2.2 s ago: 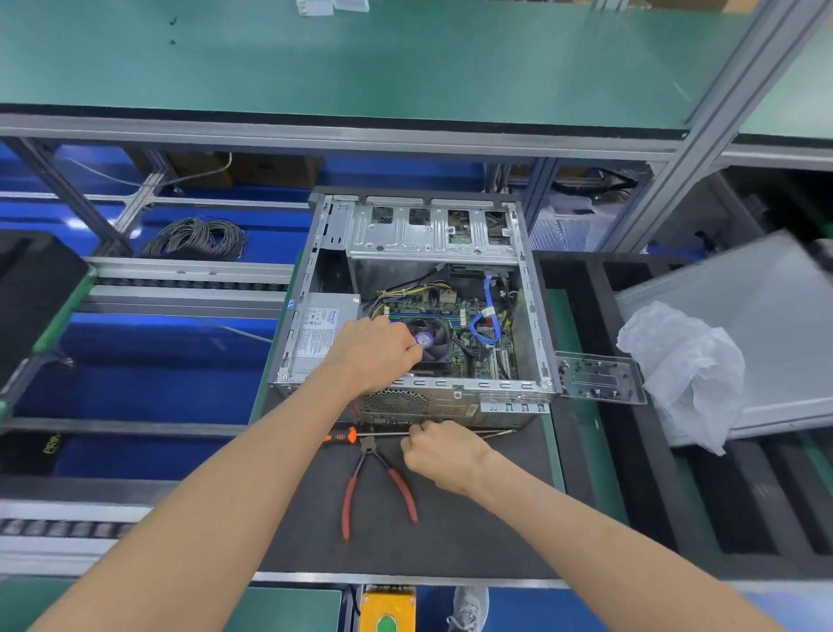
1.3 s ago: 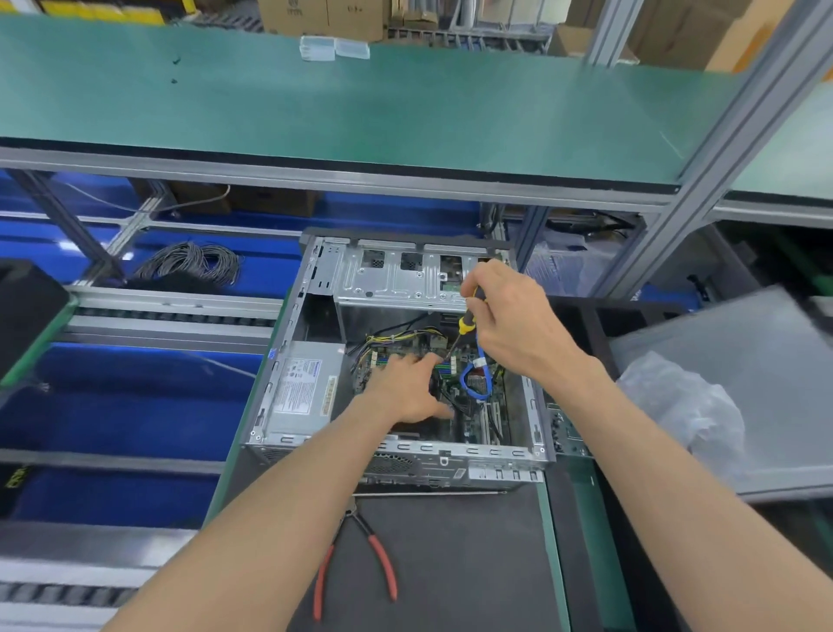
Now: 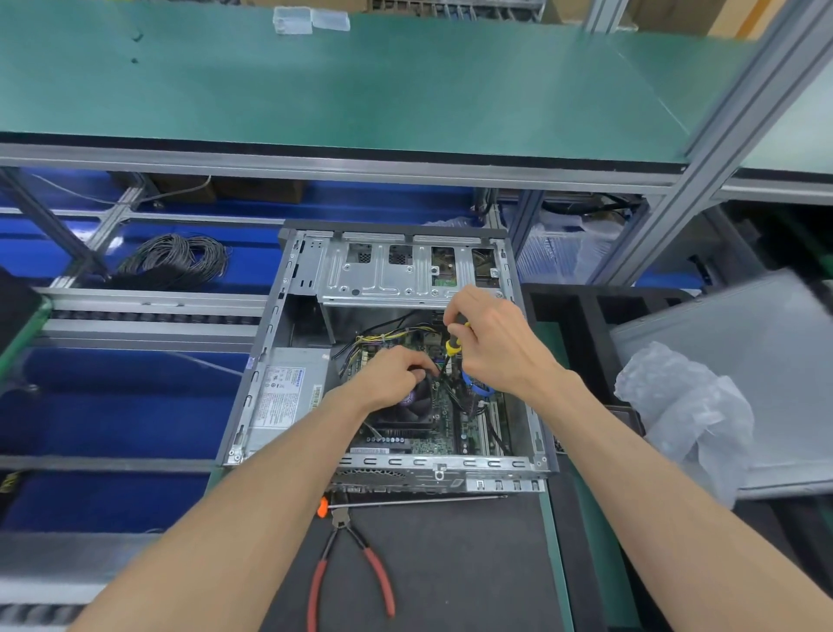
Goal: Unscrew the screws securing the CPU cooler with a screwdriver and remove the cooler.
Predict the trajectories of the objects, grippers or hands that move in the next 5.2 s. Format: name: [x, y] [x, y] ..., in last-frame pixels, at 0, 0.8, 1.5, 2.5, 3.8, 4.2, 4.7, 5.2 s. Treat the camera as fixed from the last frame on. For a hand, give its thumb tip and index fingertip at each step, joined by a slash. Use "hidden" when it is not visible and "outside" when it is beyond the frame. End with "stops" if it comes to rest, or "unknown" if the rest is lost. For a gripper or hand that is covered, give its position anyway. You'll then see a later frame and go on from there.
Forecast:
yellow and black screwdriver: [452, 347] [440, 358] hidden hidden hidden [433, 352] stops
left hand: [419, 369]/[436, 373] [417, 369]/[432, 378] [410, 368]/[421, 381] [410, 370]/[428, 374] [407, 373]/[427, 385] [412, 371]/[423, 386] [406, 374]/[408, 387] [407, 374]/[412, 381]
right hand: [457, 322]/[455, 325] [422, 329]/[457, 336] [426, 340]/[447, 337] [439, 345]/[451, 342] [439, 348]/[454, 347] [439, 347]/[433, 357] [442, 348]/[434, 356] [437, 348]/[443, 350]

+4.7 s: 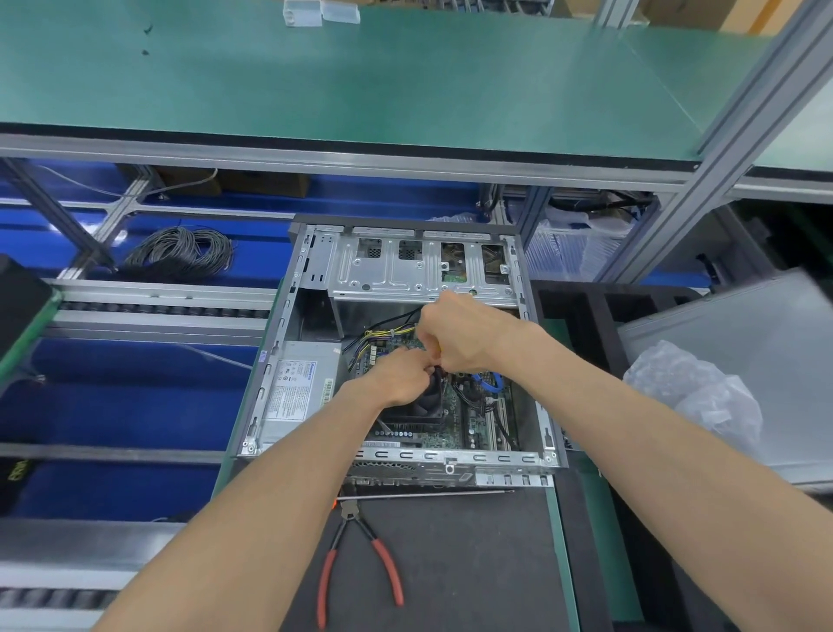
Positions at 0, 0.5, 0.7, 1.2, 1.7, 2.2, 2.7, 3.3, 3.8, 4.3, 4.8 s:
yellow and black screwdriver: [445, 351] [446, 353] hidden hidden hidden [449, 351] [438, 326] [379, 328] [374, 338] [369, 348] [369, 324]
left hand: [415, 370]/[417, 382] [416, 370]/[421, 376] [418, 367]/[429, 379] [417, 368]/[423, 379] [411, 367]/[419, 373] [418, 362]/[433, 374] [395, 372]/[422, 350] [380, 362]/[384, 360] [383, 363]/[368, 361] [376, 367]/[368, 362] [374, 359]/[360, 357]
right hand: [453, 345]/[445, 352] [447, 345]/[454, 346] [443, 337]/[456, 334] [440, 341]/[450, 334] [434, 343]/[452, 334] [457, 342]/[448, 344] [440, 329]/[435, 328] [381, 329]/[380, 319] [377, 330]/[391, 334] [365, 348]/[376, 340] [370, 328]/[374, 330]

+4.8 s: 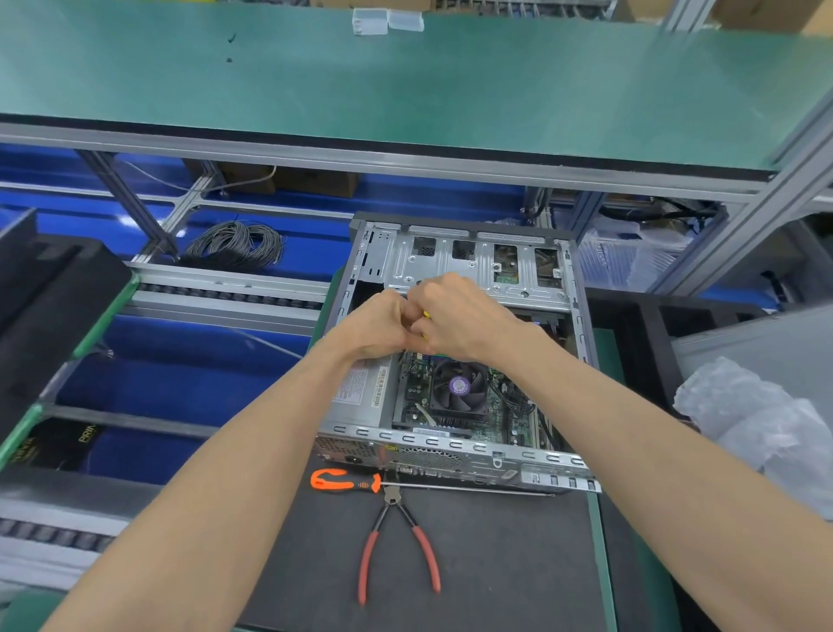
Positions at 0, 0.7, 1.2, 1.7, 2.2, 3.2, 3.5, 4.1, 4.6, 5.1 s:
yellow and black screwdriver: [427, 317] [432, 322] [436, 331] [428, 331] [424, 329] [422, 325] [421, 324] [421, 343] hidden hidden
left hand: [427, 351]/[416, 348] [430, 353]/[435, 346] [431, 352]/[433, 349] [430, 360]/[428, 354] [427, 354]/[419, 351] [422, 354]/[411, 350] [432, 345]/[414, 347] [405, 347]/[413, 343] [395, 327]/[403, 336] [380, 321]/[398, 323]
right hand: [428, 321]/[431, 322] [430, 330]/[428, 326] [424, 330]/[431, 326] [419, 328]/[425, 324] [416, 326]/[425, 323] [419, 329]/[430, 330] [413, 325]/[427, 318] [433, 322]/[433, 323] [438, 334]/[433, 341] [424, 328]/[424, 324]

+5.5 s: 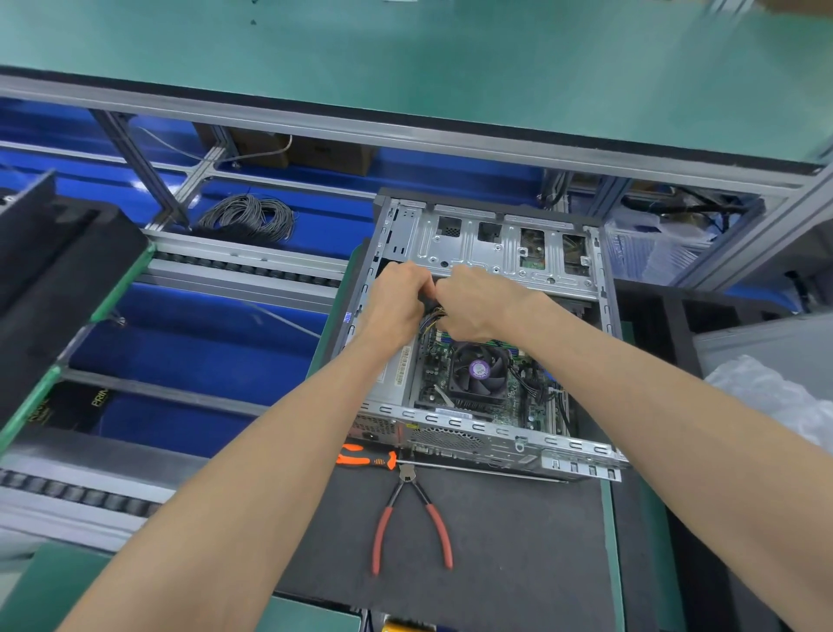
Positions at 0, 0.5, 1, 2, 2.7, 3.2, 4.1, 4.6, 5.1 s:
right hand: [446, 313]/[444, 301] [440, 322]/[448, 308] [445, 325]/[443, 311] [460, 315]/[447, 328] [466, 318]/[447, 331] [465, 314]/[453, 325] [458, 348]/[461, 353] [461, 348]/[461, 351] [448, 348]/[454, 359]

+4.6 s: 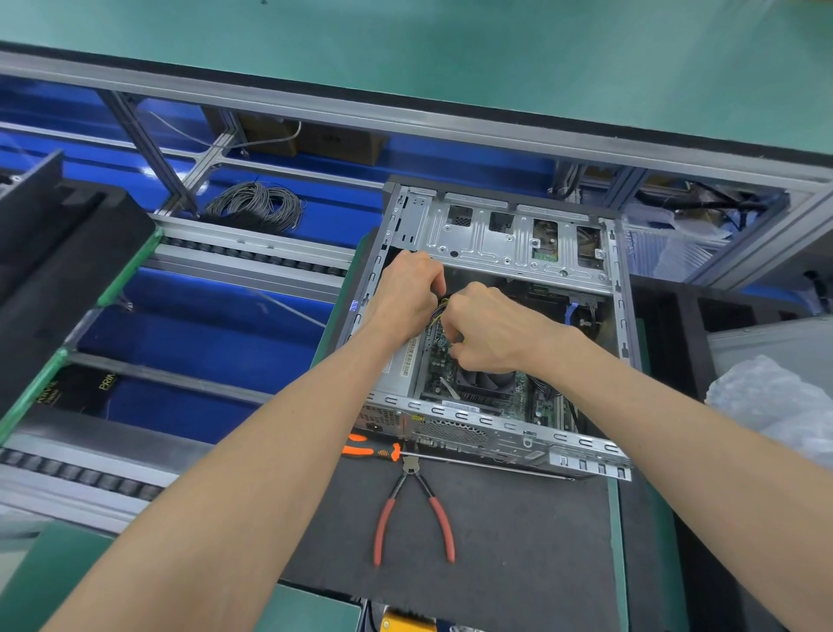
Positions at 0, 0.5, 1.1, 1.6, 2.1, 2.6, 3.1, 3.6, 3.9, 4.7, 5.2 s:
yellow and black screwdriver: hidden hidden hidden hidden [467, 353] [468, 342] [470, 330] [472, 318] [475, 322] [469, 323] hidden
left hand: [416, 288]/[438, 296] [422, 288]/[437, 294] [426, 283]/[437, 291] [421, 283]/[438, 292] [428, 282]/[438, 293] [429, 306]/[448, 314] [438, 331]/[439, 333] [474, 355]/[465, 342] [471, 355]/[476, 354] [480, 355]/[487, 342] [452, 365]/[458, 365]
right hand: [470, 340]/[470, 343] [456, 340]/[463, 351] [454, 344]/[462, 346] [455, 343]/[469, 351] [457, 327]/[468, 346] [447, 347]/[459, 345] [442, 303]/[442, 274] [455, 316]/[470, 311] [469, 335]/[469, 317] [458, 321]/[482, 321] [457, 350]/[456, 327]

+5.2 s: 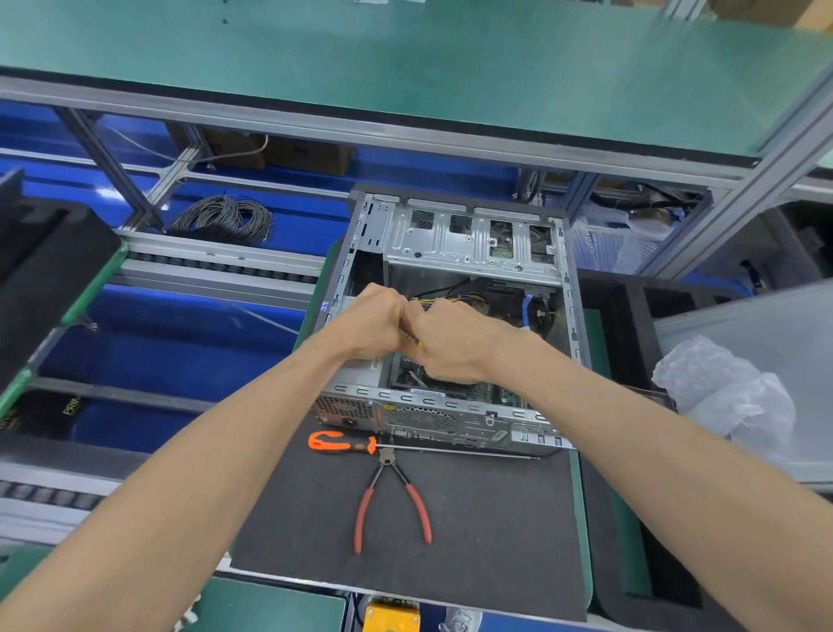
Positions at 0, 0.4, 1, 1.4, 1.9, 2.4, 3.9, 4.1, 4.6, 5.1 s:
left hand: [419, 356]/[422, 353] [426, 357]/[424, 342] [376, 304]/[414, 280] [373, 295]/[407, 271] [372, 293]/[404, 269] [374, 289]/[406, 274] [451, 390]/[453, 340] [452, 391]/[453, 339] [455, 390]/[455, 362] [454, 391]/[455, 347]
right hand: [422, 340]/[420, 320] [420, 345]/[423, 332] [430, 346]/[423, 340] [410, 342]/[408, 333] [413, 351]/[416, 349] [413, 351]/[415, 345] [507, 346]/[509, 332] [508, 346]/[507, 333] [481, 357]/[490, 352] [493, 354]/[497, 354]

